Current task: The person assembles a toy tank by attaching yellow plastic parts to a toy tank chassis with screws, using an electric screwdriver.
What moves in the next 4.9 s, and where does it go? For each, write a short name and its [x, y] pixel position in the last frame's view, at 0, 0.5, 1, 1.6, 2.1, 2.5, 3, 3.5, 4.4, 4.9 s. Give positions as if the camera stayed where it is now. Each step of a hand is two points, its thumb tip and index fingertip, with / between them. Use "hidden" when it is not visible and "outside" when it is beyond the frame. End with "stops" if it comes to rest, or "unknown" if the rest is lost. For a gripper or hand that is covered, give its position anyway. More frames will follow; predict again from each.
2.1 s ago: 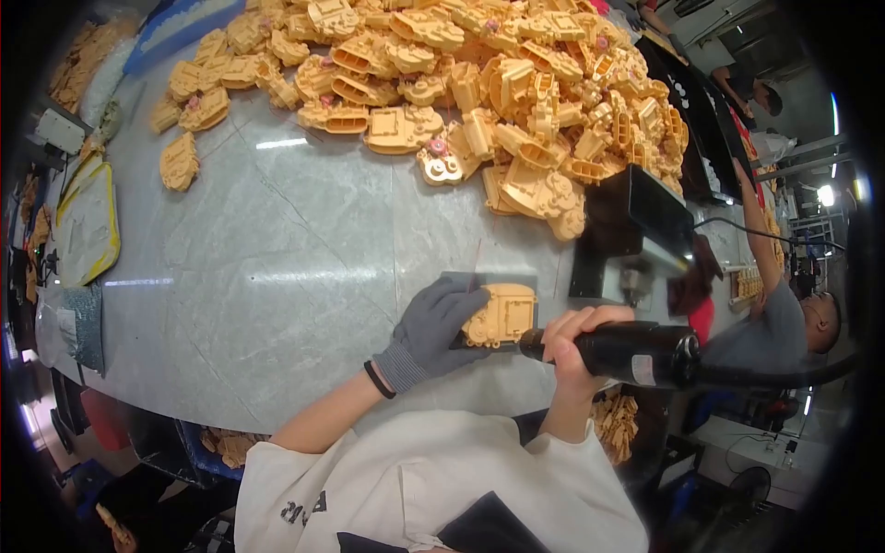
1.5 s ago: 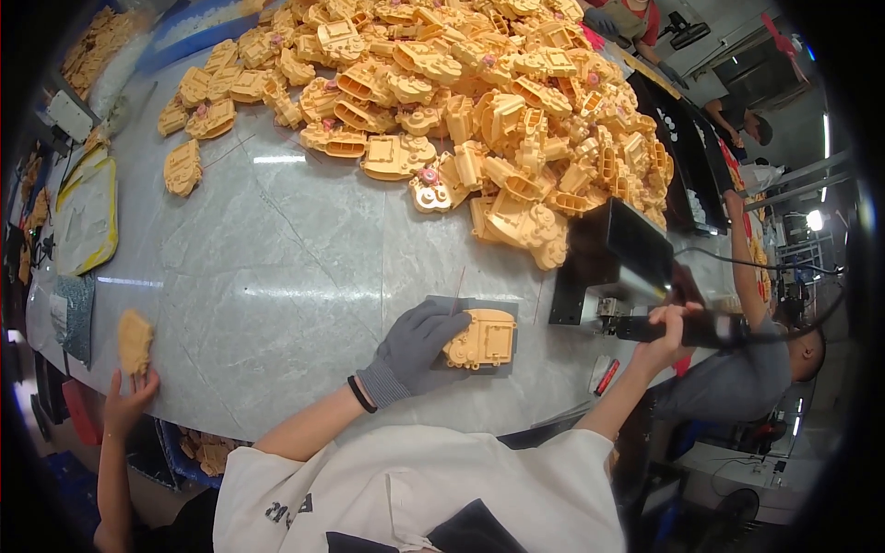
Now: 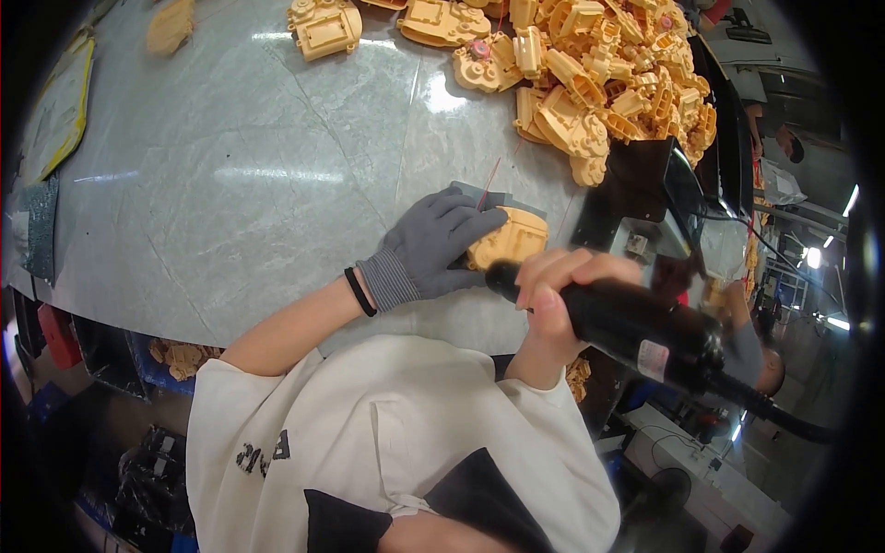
black electric screwdriver: [615, 321] [614, 312] [680, 344] [699, 300] [672, 253] [660, 238] [649, 221] [648, 237] [635, 233] [691, 290]
yellow plastic tank chassis: [509, 238] [507, 238] [510, 241] [502, 243] [502, 245] [502, 243] [506, 248] [504, 245] [506, 245] [463, 219]
left hand: [484, 276]/[500, 214] [480, 272]/[501, 215] [486, 270]/[506, 200] [479, 273]/[497, 205] [482, 273]/[495, 208] [481, 272]/[497, 204] [485, 278]/[500, 208] [485, 274]/[499, 208] [488, 280]/[501, 207] [456, 248]/[440, 174]
right hand: [541, 293]/[589, 268] [547, 295]/[590, 260] [684, 329]/[706, 313] [687, 275]/[706, 272] [616, 221]/[650, 193] [603, 206]/[637, 178] [608, 199]/[637, 174] [596, 206]/[636, 165] [583, 204]/[631, 188] [727, 298]/[745, 270]

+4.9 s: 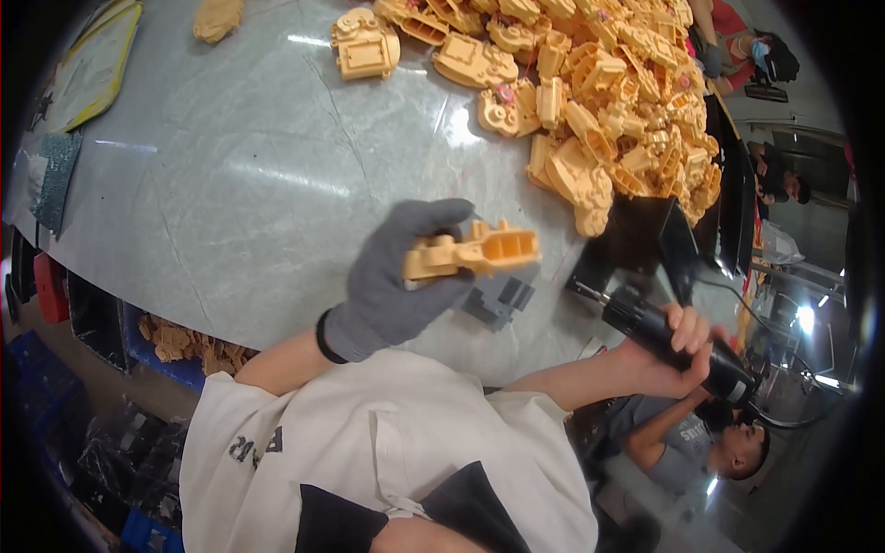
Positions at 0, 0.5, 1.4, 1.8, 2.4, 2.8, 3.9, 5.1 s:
black electric screwdriver: [673, 343] [636, 322] [626, 407] [616, 396] [617, 394] [662, 399] [673, 353] [693, 344]
yellow plastic tank chassis: [473, 253] [135, 349] hidden hidden hidden hidden hidden hidden
yellow plastic tank chassis: [365, 46] [365, 46] [419, 139] [450, 205] [530, 290] [512, 280] [511, 286] [526, 288]
left hand: [463, 278]/[460, 210] [134, 361]/[128, 348] [397, 143]/[419, 82] [443, 235]/[448, 156] [497, 336]/[543, 274] [487, 299]/[503, 222] [482, 310]/[507, 257] [484, 348]/[515, 302]
right hand: [707, 352]/[727, 327] [645, 309]/[661, 288] [633, 392]/[650, 380] [619, 383]/[638, 368] [616, 377]/[634, 366] [671, 387]/[687, 379] [660, 328]/[677, 327] [688, 318]/[705, 321]

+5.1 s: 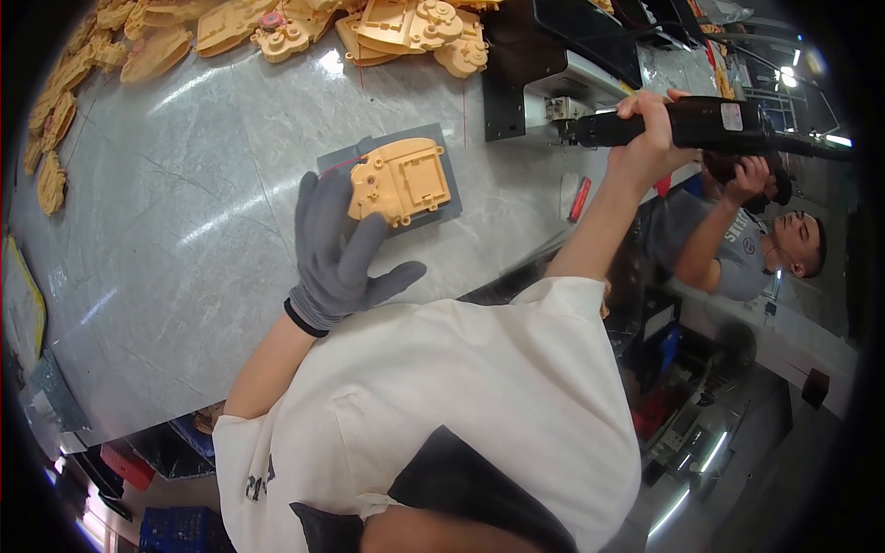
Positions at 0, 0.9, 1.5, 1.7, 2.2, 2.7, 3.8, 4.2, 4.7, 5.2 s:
black electric screwdriver: [671, 126] [668, 171] [611, 197] [635, 199] [630, 199] [569, 211] [560, 228] [559, 256] [513, 228] [441, 236]
left hand: [417, 266]/[389, 207] [398, 225]/[363, 159] [398, 225]/[355, 155] [399, 225]/[354, 158] [400, 228]/[356, 159] [390, 245]/[393, 216] [398, 246]/[388, 226] [399, 231]/[368, 171] [396, 230]/[378, 167] [396, 229]/[377, 168]
right hand: [644, 97]/[669, 91] [648, 140]/[673, 139] [581, 175]/[604, 163] [611, 174]/[636, 165] [600, 175]/[627, 163] [560, 218]/[574, 150] [545, 232]/[573, 155] [513, 252]/[575, 181] [443, 227]/[481, 140] [393, 234]/[417, 155]

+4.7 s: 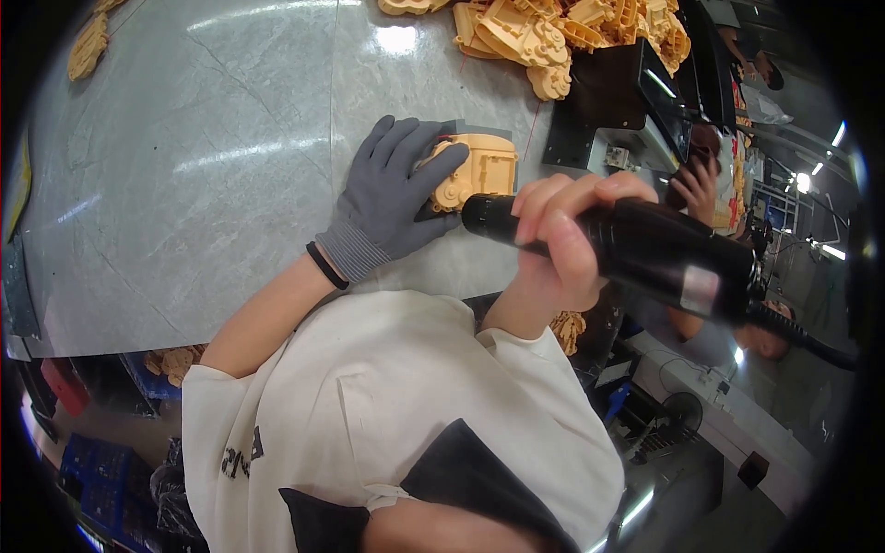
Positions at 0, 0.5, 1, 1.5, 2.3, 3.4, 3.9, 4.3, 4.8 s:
black electric screwdriver: [619, 245] [581, 232] [615, 262] [709, 208] [681, 271] [624, 253] [627, 257] [630, 255] [658, 269]
left hand: [449, 214]/[463, 148] [449, 213]/[460, 150] [441, 214]/[457, 155] [447, 215]/[460, 151] [449, 208]/[449, 133] [451, 222]/[429, 212] [445, 222]/[442, 207] [447, 228]/[447, 210] [453, 211]/[446, 141]
right hand: [561, 225]/[614, 168] [522, 216]/[577, 159] [528, 254]/[598, 199] [696, 174]/[716, 179] [674, 244]/[695, 239] [623, 253]/[666, 203] [633, 259]/[672, 210] [623, 256]/[663, 202] [642, 246]/[686, 212]

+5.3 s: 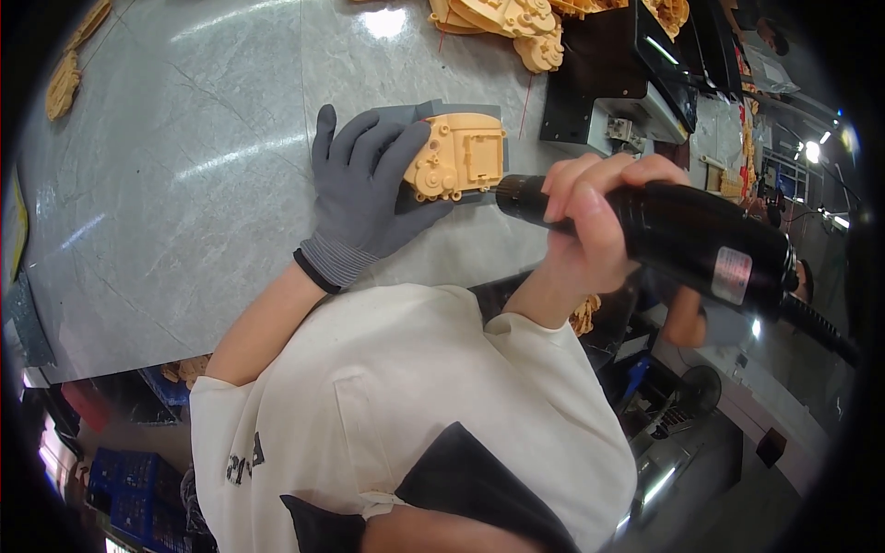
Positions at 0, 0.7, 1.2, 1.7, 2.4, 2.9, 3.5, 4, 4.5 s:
black electric screwdriver: [653, 228] [738, 245] [705, 249] [676, 139] [595, 91] [667, 209] [583, 156] [619, 187] [632, 227]
yellow plastic tank chassis: [455, 156] [455, 158] [450, 154] [453, 161] [456, 157] [457, 149] [139, 384] hidden hidden
left hand: [442, 199]/[425, 128] [434, 198]/[423, 138] [431, 198]/[419, 131] [440, 202]/[422, 130] [445, 193]/[424, 114] [445, 146]/[416, 94] [144, 398]/[128, 389] [101, 401]/[101, 417] [109, 75]/[84, 76]
right hand: [586, 191]/[641, 162] [732, 211]/[753, 195] [684, 214]/[723, 186] [543, 91]/[606, 53] [479, 72]/[539, 41] [657, 202]/[687, 156] [668, 183]/[667, 167] [661, 178]/[670, 155] [660, 188]/[666, 169]

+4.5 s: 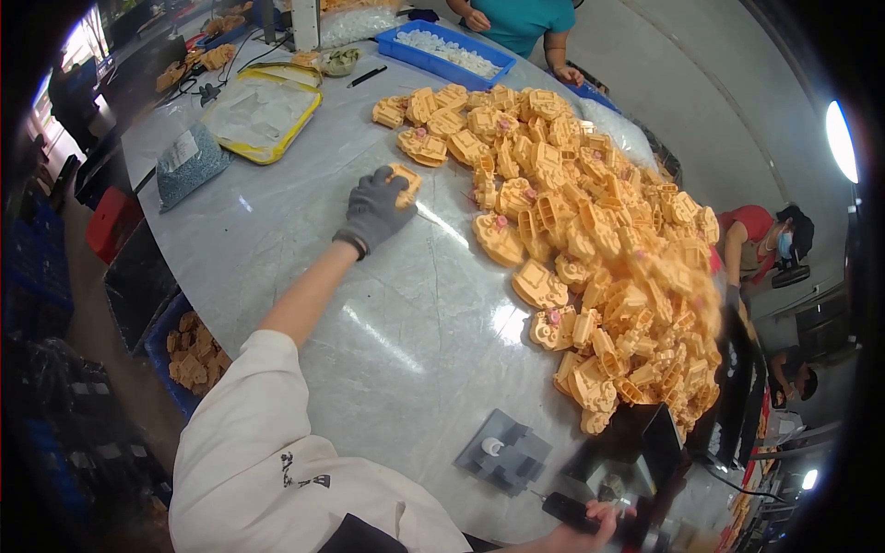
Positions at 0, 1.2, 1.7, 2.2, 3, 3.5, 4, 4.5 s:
black electric screwdriver: [584, 517] [590, 518] [656, 508] [595, 528] [591, 497] [660, 521] [584, 519] [566, 498]
yellow plastic tank chassis: [400, 185] [507, 446] stops
left hand: [370, 204]/[360, 178] [473, 457]/[522, 446] [483, 457]/[523, 418] [478, 457]/[512, 412] unknown
right hand: [610, 498]/[620, 489] [589, 502]/[611, 495] [655, 487]/[671, 489] [581, 512]/[617, 506] [561, 472]/[595, 472] [661, 497]/[680, 497] [570, 513]/[613, 506] [525, 475]/[568, 470]

